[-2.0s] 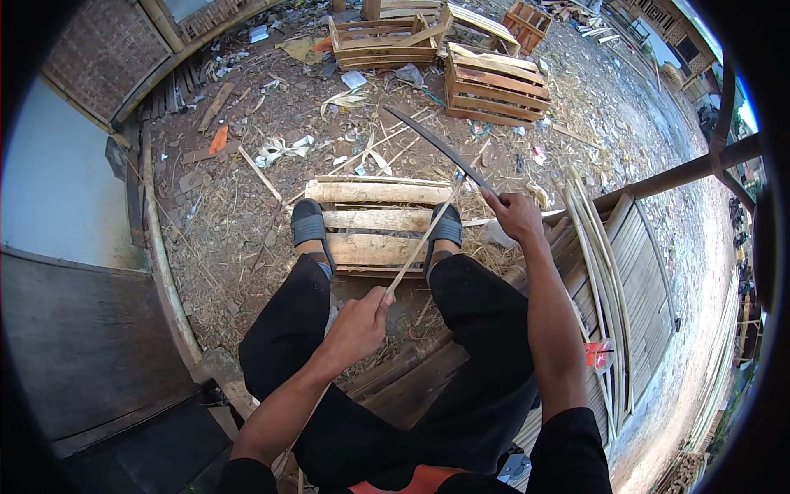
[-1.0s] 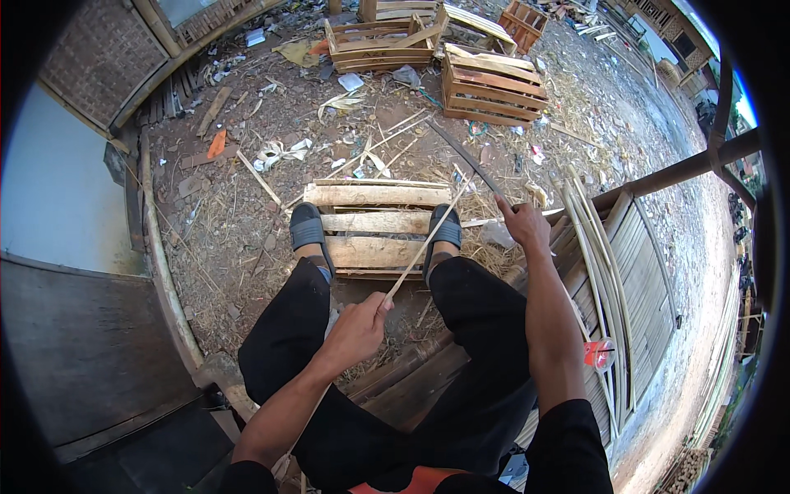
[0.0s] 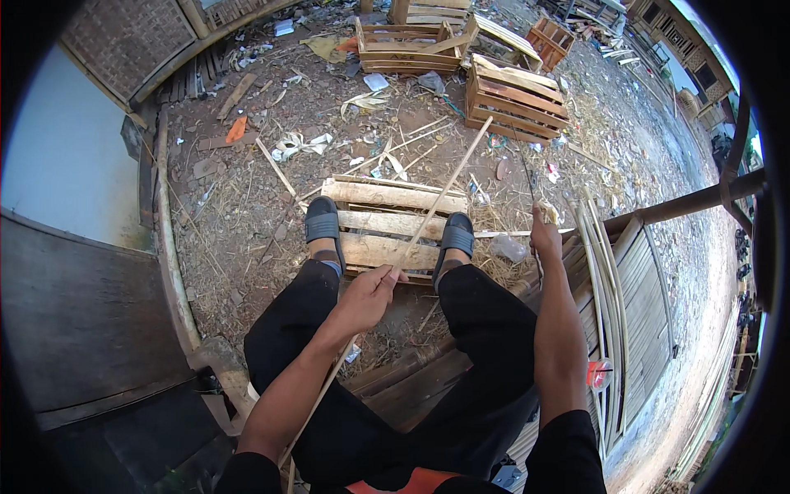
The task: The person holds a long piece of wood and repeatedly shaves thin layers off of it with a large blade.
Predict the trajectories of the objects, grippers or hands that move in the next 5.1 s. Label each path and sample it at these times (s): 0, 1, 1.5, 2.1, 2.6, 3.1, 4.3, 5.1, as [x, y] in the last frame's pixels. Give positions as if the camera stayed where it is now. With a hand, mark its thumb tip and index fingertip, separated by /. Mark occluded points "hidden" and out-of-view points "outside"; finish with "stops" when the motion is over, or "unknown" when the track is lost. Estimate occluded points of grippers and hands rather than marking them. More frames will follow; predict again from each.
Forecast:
machete with dark blade: [532, 191] [353, 231] [450, 156] [470, 144] [536, 136] [543, 172] [343, 241] [449, 147]
long thin bamboo strip: [390, 277] [382, 273] [395, 273] [395, 271] [406, 268] [406, 265] [393, 262] [382, 269]
left hand: [393, 269]/[400, 279] [392, 251]/[389, 255] [402, 266]/[393, 276] [400, 270]/[390, 280] [415, 259]/[410, 276] [413, 260]/[411, 284] [396, 246]/[400, 268] [387, 258]/[394, 273]
right hand: [533, 203]/[535, 236] [419, 255]/[445, 243] [480, 203]/[494, 221] [489, 195]/[500, 215] [534, 183]/[526, 210] [542, 194]/[532, 226] [412, 259]/[438, 245] [475, 199]/[492, 215]

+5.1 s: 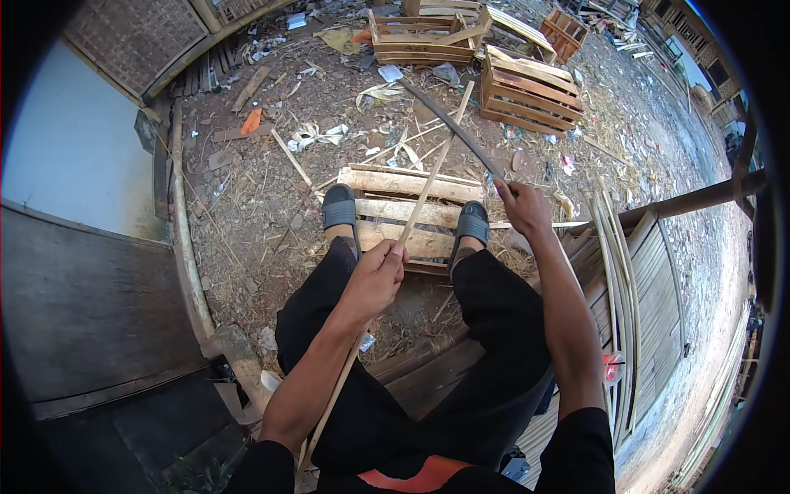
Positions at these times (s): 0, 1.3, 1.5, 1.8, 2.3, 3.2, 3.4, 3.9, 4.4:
machete with dark blade: [462, 135] [368, 221] [462, 131] [422, 146] [416, 144] [405, 167] [414, 156] [486, 137] [435, 151]
long thin bamboo strip: [396, 253] [402, 248] [405, 248] [414, 246] [412, 238] [411, 242] [413, 240] [429, 250] [417, 243]
left hand: [401, 243]/[408, 257] [406, 237]/[414, 254] [408, 234]/[420, 241] [421, 227]/[431, 230] [414, 226]/[422, 231] [417, 226]/[426, 233] [417, 225]/[425, 233] [435, 243]/[440, 259] [422, 232]/[423, 253]
right hand: [488, 186]/[505, 203] [438, 229]/[463, 223] [492, 185]/[501, 204] [475, 202]/[488, 215] [449, 188]/[443, 209] [450, 200]/[448, 230] [446, 202]/[450, 223] [471, 173]/[474, 188] [472, 186]/[467, 217]

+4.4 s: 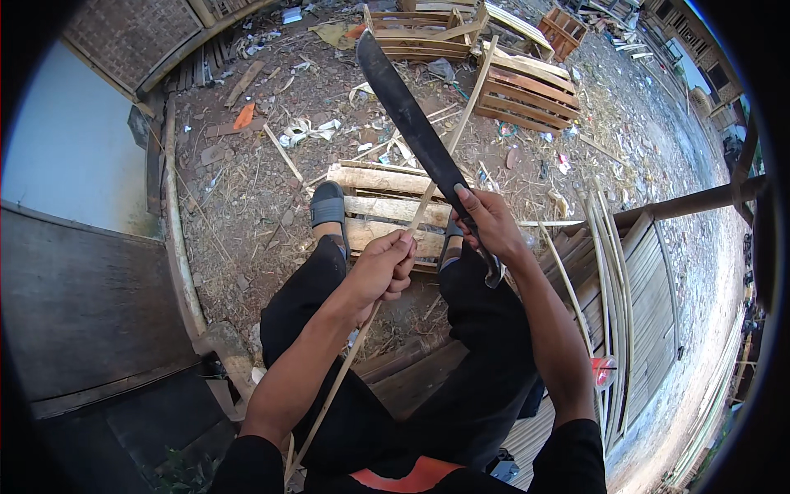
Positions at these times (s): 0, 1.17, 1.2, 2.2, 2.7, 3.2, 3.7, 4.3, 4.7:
machete with dark blade: [427, 148] [443, 141] [450, 140] [434, 139] [433, 143] [406, 160] [462, 132] [409, 135] [400, 67]
long thin bamboo strip: [405, 245] [415, 245] [419, 246] [413, 247] [409, 247] [402, 250] [413, 248] [272, 216] [343, 45]
left hand: [410, 233]/[412, 254] [418, 238]/[418, 259] [420, 239]/[420, 260] [411, 240]/[404, 270] [409, 238]/[403, 269] [406, 236]/[401, 266] [411, 237]/[405, 268] [375, 211]/[344, 220] [434, 210]/[437, 193]
right hand: [465, 185]/[459, 218] [458, 182]/[455, 208] [455, 182]/[455, 205] [466, 185]/[458, 220] [468, 183]/[458, 219] [449, 197]/[446, 234] [466, 175]/[460, 204] [423, 228]/[433, 203] [392, 186]/[394, 199]

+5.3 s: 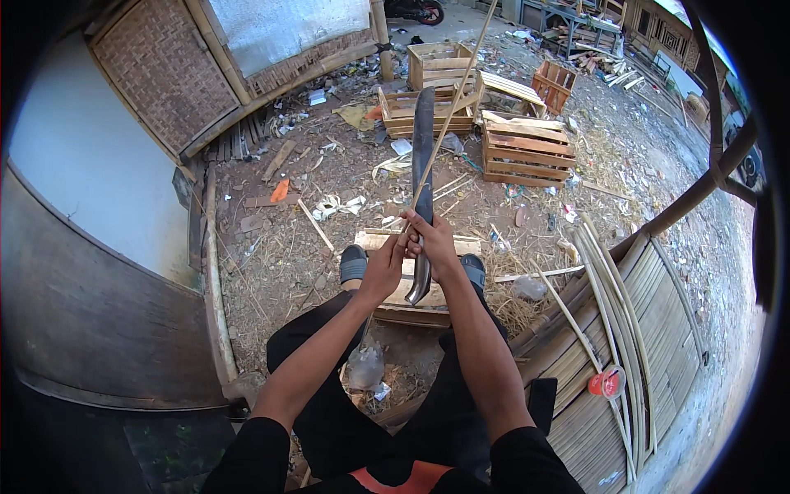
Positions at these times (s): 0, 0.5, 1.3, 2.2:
machete with dark blade: [422, 188] [464, 193] [349, 247] [373, 222]
long thin bamboo strip: [422, 183] [362, 168] [376, 223] [376, 225]
left hand: [406, 239]/[409, 241] [350, 210]/[354, 226] [344, 299]/[346, 301] [333, 321]/[337, 324]
right hand: [412, 212]/[406, 220] [434, 216]/[442, 213] [407, 269]/[413, 254] [429, 257]/[433, 249]

